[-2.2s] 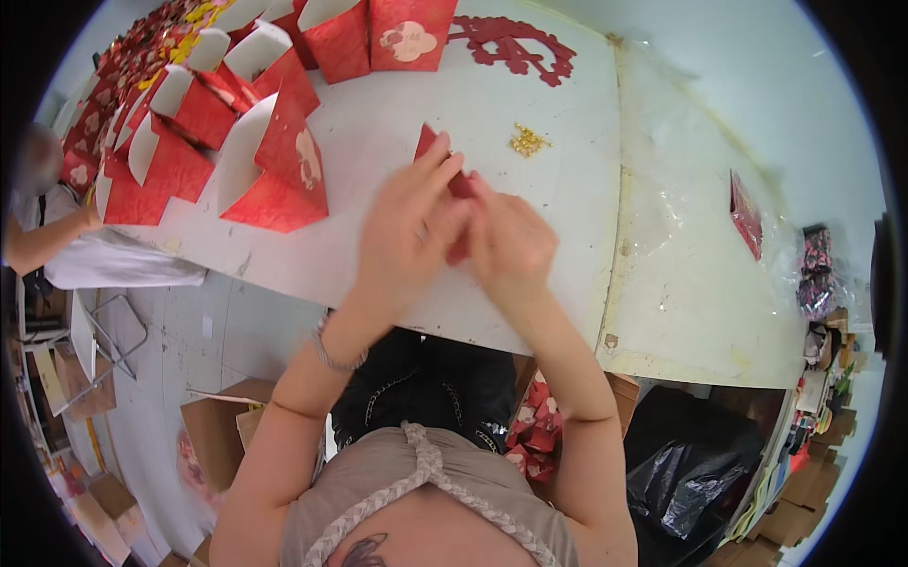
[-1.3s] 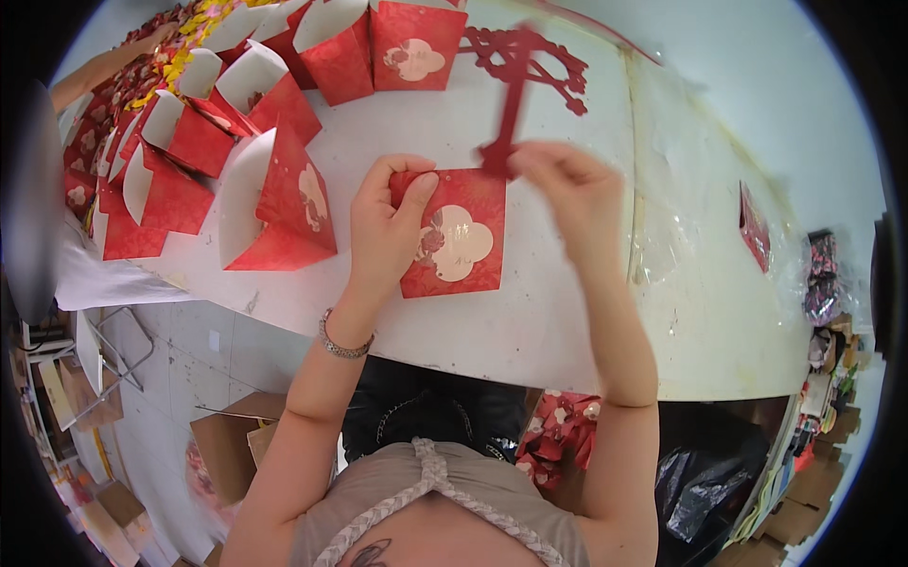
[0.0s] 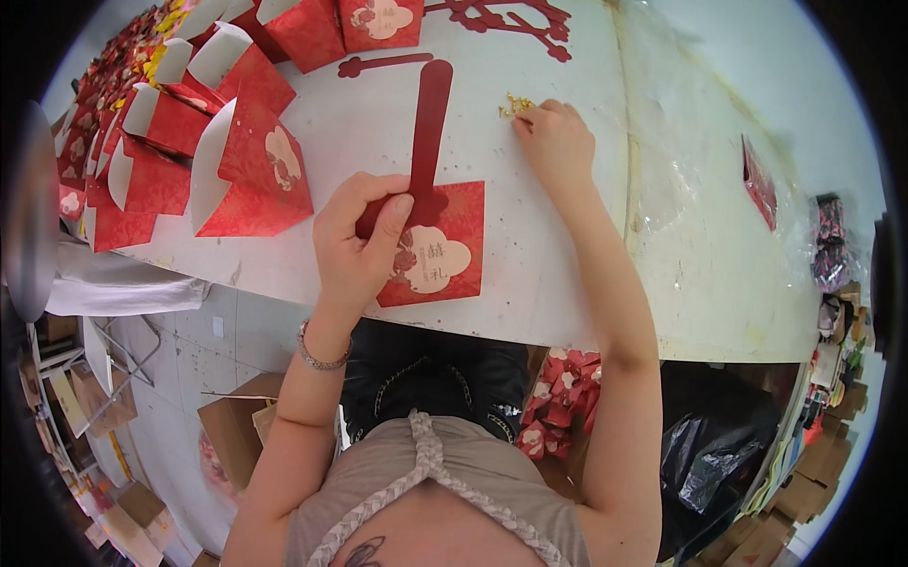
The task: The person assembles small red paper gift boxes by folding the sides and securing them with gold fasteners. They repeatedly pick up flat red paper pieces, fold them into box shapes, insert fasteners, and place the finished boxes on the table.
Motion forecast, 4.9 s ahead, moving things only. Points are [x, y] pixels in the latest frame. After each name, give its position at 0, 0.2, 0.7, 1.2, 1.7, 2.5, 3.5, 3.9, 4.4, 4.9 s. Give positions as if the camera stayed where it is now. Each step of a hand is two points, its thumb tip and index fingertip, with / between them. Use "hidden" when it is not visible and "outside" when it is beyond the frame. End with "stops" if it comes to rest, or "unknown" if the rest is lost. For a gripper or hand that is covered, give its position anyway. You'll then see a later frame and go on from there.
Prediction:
red paper gift box: [430, 244] [433, 243] [430, 253] [435, 244] [435, 259] [426, 254] [422, 226] [423, 231] [430, 239] [437, 270]
dark red handle strap: [428, 139] [435, 133] [433, 204] [460, 300] [407, 237] [433, 166] [387, 254] [399, 274] [402, 258] [427, 231]
left hand: [400, 196]/[402, 185] [406, 199]/[406, 186] [416, 202]/[417, 195] [430, 238]/[427, 231] [431, 234]/[431, 221] [392, 168]/[446, 154] [390, 245]/[403, 224] [401, 274]/[429, 225] [391, 249]/[405, 233] [420, 253]/[421, 238]
right hand: [523, 121]/[527, 122] [532, 112]/[536, 111] [443, 230]/[463, 229] [452, 249]/[460, 236] [452, 241]/[462, 225] [434, 234]/[455, 219] [431, 260]/[448, 239] [432, 272]/[444, 248] [424, 261]/[440, 242] [434, 251]/[454, 246]

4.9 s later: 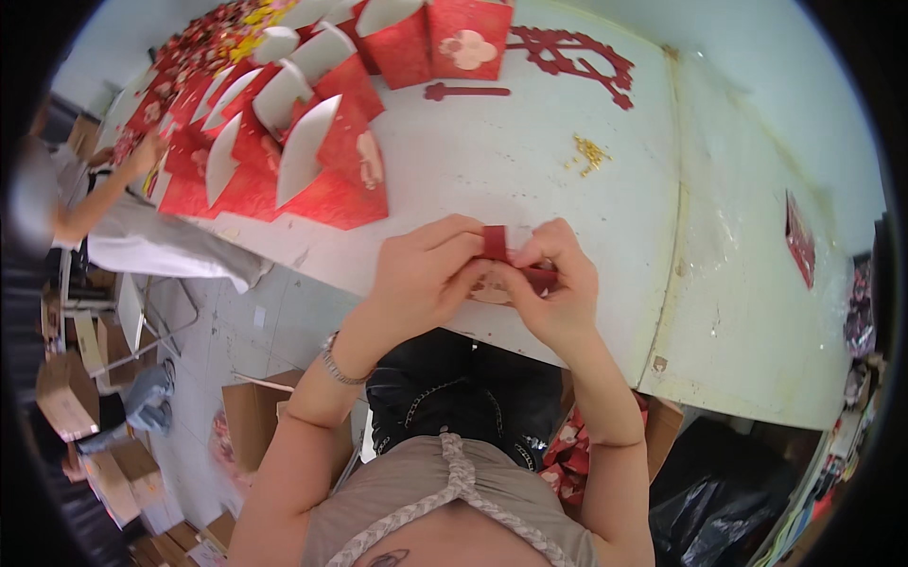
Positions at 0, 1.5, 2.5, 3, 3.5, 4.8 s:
red paper gift box: [335, 170] [478, 236] [494, 267] [485, 272] [480, 284] [395, 201]
left hand: [486, 263]/[489, 249] [426, 228]/[436, 190] [474, 212]/[473, 190] [483, 217]/[484, 202] [471, 229]/[480, 220] [361, 190]/[343, 167]
right hand: [499, 264]/[518, 261] [491, 253]/[523, 230] [524, 218]/[532, 199] [521, 225]/[519, 209] [510, 234]/[503, 224] [436, 136]/[419, 128]

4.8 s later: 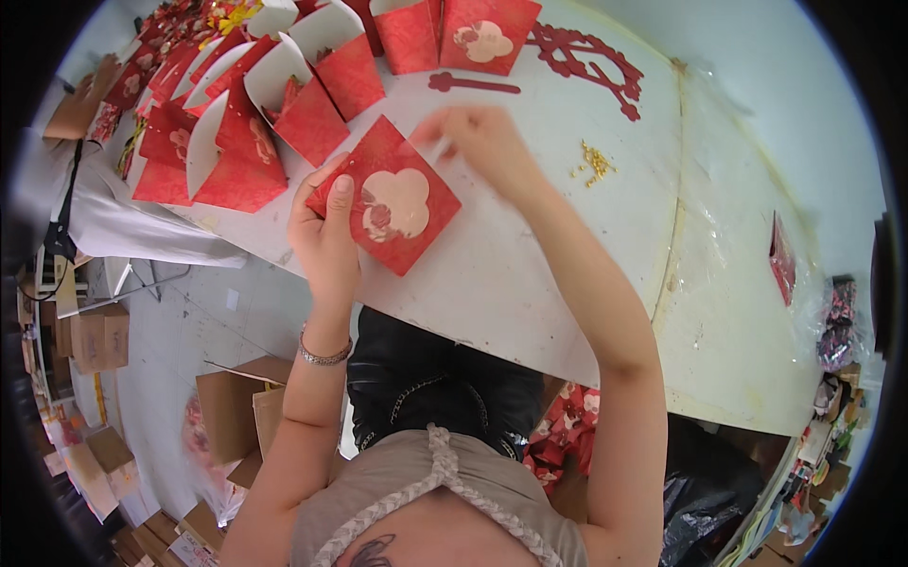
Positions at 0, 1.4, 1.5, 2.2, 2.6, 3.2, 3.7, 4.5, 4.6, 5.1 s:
red paper gift box: [389, 197] [494, 272] [496, 273] [500, 294] [512, 303] [503, 294] [504, 283] stops
dark red handle strap: [474, 84] [485, 161] [482, 167] [542, 303] [511, 200] [460, 281] [477, 321] [481, 320] [479, 319] [485, 301]
left hand: [358, 187]/[338, 160] [483, 223]/[476, 209] [480, 227]/[474, 214] [495, 268]/[498, 262] [487, 257]/[521, 241] [467, 258]/[488, 246] [470, 310]/[495, 283] [473, 306]/[496, 287] [469, 303]/[492, 288] [476, 294]/[485, 275]
right hand: [439, 132]/[422, 121] [592, 193]/[596, 189] [589, 215]/[593, 210] [511, 288]/[524, 273] [503, 283]/[531, 265] [497, 304]/[532, 298] [497, 313]/[513, 292] [502, 310]/[511, 294] [503, 311]/[514, 294] [497, 308]/[531, 290]

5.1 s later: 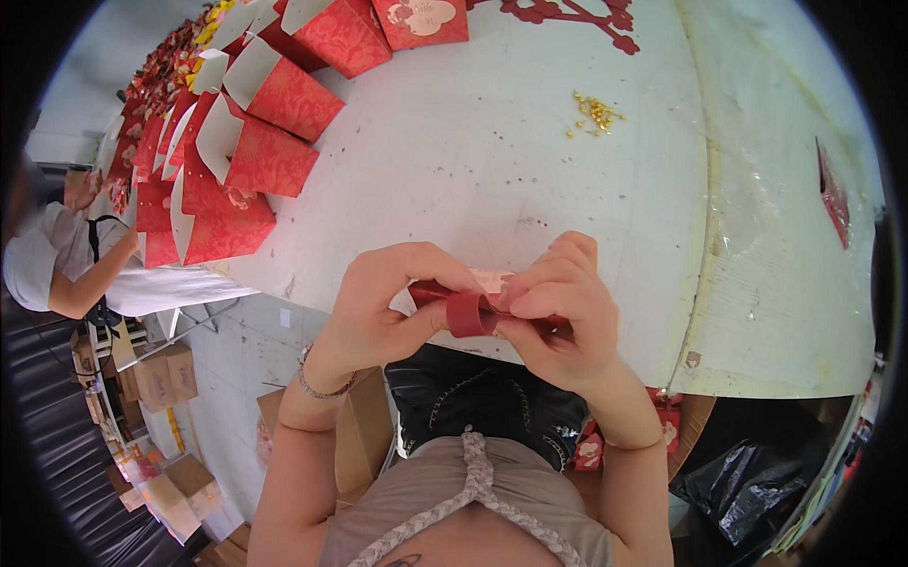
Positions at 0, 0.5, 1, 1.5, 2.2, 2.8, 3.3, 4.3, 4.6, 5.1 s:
red paper gift box: [490, 298] [477, 318] [639, 463] hidden hidden hidden hidden hidden hidden hidden
red paper gift box: [260, 150] [260, 150] [249, 158] [436, 248] [459, 266] [466, 255] [474, 251] [470, 288] [471, 293] [473, 146]
dark red handle strap: [470, 315] [495, 284] hidden hidden hidden hidden hidden hidden hidden hidden
left hand: [460, 307]/[460, 287] [472, 287]/[435, 246] [276, 174]/[235, 153] [413, 296]/[347, 227] [373, 260]/[408, 241] [376, 208]/[418, 210] [410, 215]/[417, 209] [435, 228]/[435, 220] [430, 224]/[437, 224] [471, 234]/[440, 167]
right hand: [484, 321]/[510, 301] [494, 292]/[495, 279] [651, 427]/[646, 401] [466, 318]/[517, 250] [469, 286]/[501, 271] [500, 247]/[513, 208] [501, 226]/[512, 218] [514, 238]/[493, 233] [508, 250]/[488, 249] [464, 245]/[453, 191]

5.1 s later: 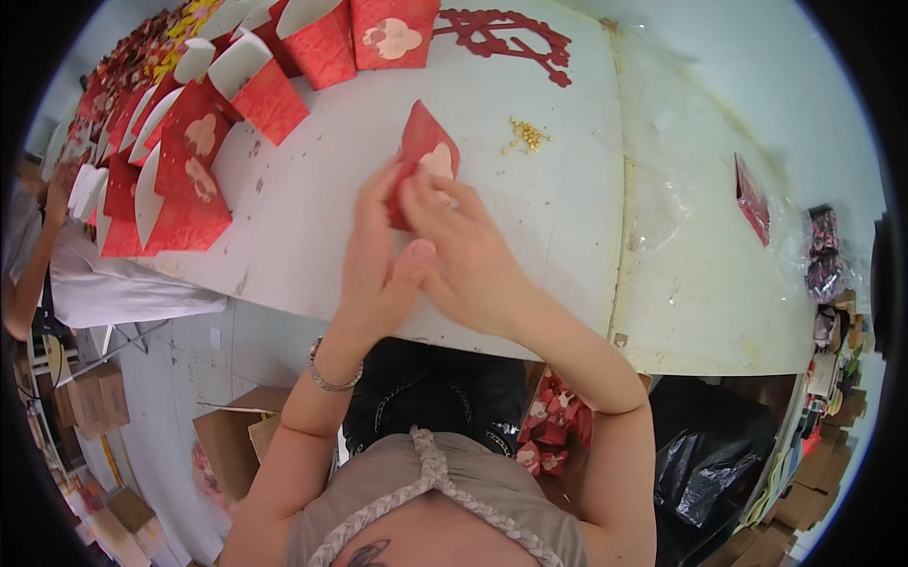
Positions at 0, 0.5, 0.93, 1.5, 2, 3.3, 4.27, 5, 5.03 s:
red paper gift box: [426, 156] [427, 210] [435, 229] [431, 237] [425, 245] [414, 255] [385, 230] [389, 260] [394, 258]
dark red handle strap: hidden [553, 61] [426, 133] [395, 148] [401, 183] [406, 206] [307, 198] [368, 252] [373, 249]
left hand: [425, 225]/[401, 169] [393, 165]/[394, 149] [409, 174]/[417, 163] [416, 193]/[405, 179] [414, 211]/[405, 193] [394, 194]/[410, 183] [302, 204]/[298, 179] [374, 248]/[392, 220] [377, 250]/[395, 219]
right hand: [417, 236]/[412, 188] [563, 85]/[574, 85] [463, 181]/[467, 170] [534, 155]/[533, 149] [451, 232]/[453, 218] [435, 251]/[447, 239] [388, 234]/[401, 228] [415, 257]/[423, 241] [414, 260]/[421, 245]

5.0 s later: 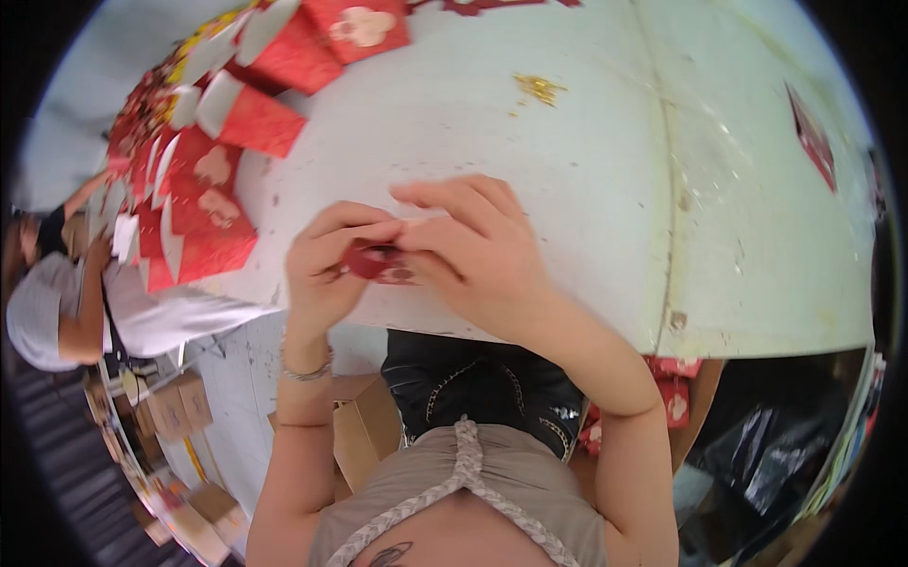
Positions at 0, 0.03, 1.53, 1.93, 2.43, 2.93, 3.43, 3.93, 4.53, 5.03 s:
red paper gift box: [390, 264] [395, 261] [580, 355] hidden hidden hidden hidden hidden hidden hidden
red paper gift box: [207, 237] [207, 237] [207, 237] [316, 242] [398, 210] [429, 217] [424, 243] [433, 252] [432, 256] [432, 270]
dark red handle strap: [366, 259] [370, 255] [627, 313] hidden hidden hidden hidden hidden hidden hidden
left hand: [383, 249]/[389, 220] [385, 252]/[390, 219] [252, 245]/[186, 235] [383, 274]/[349, 272] [377, 253]/[350, 200] [374, 200]/[382, 208] [371, 202]/[370, 194] [381, 194]/[389, 179] [401, 197]/[391, 184] [385, 203]/[402, 206]
right hand: [412, 258]/[413, 241] [412, 261]/[412, 246] [623, 320]/[608, 307] [410, 331]/[421, 281] [408, 254]/[446, 188] [451, 197]/[456, 192] [430, 178]/[442, 165] [432, 196]/[449, 190] [435, 195]/[436, 173] [448, 210]/[434, 216]

